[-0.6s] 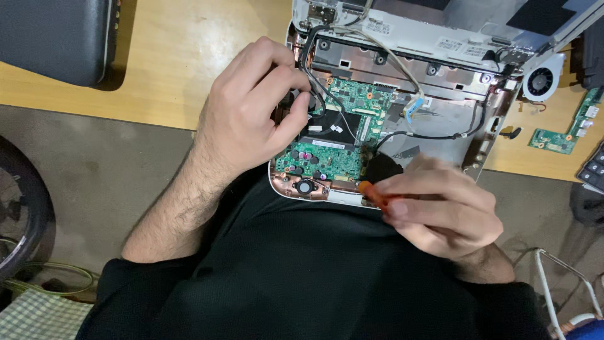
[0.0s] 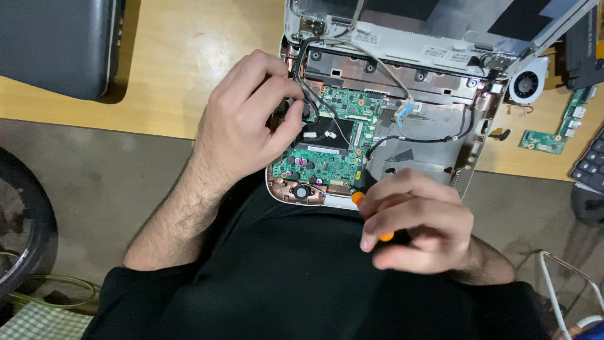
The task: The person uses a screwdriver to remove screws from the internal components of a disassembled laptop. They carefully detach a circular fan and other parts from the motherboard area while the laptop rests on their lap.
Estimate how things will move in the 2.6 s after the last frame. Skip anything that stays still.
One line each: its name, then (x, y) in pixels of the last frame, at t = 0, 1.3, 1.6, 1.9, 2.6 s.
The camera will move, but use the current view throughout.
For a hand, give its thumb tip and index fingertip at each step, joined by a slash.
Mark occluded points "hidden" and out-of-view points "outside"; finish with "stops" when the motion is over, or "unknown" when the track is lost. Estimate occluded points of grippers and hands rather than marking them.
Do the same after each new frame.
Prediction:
orange-handled screwdriver: (372, 215) (390, 201) (411, 199) (415, 198) (410, 218)
left hand: (294, 95)/(292, 95) (294, 97)/(292, 95) (326, 169)/(320, 161) (357, 174)/(351, 177) (379, 183)/(374, 182)
right hand: (376, 261)/(369, 228) (429, 208)/(383, 196) (469, 201)/(418, 194) (469, 206)/(421, 195) (371, 196)/(385, 183)

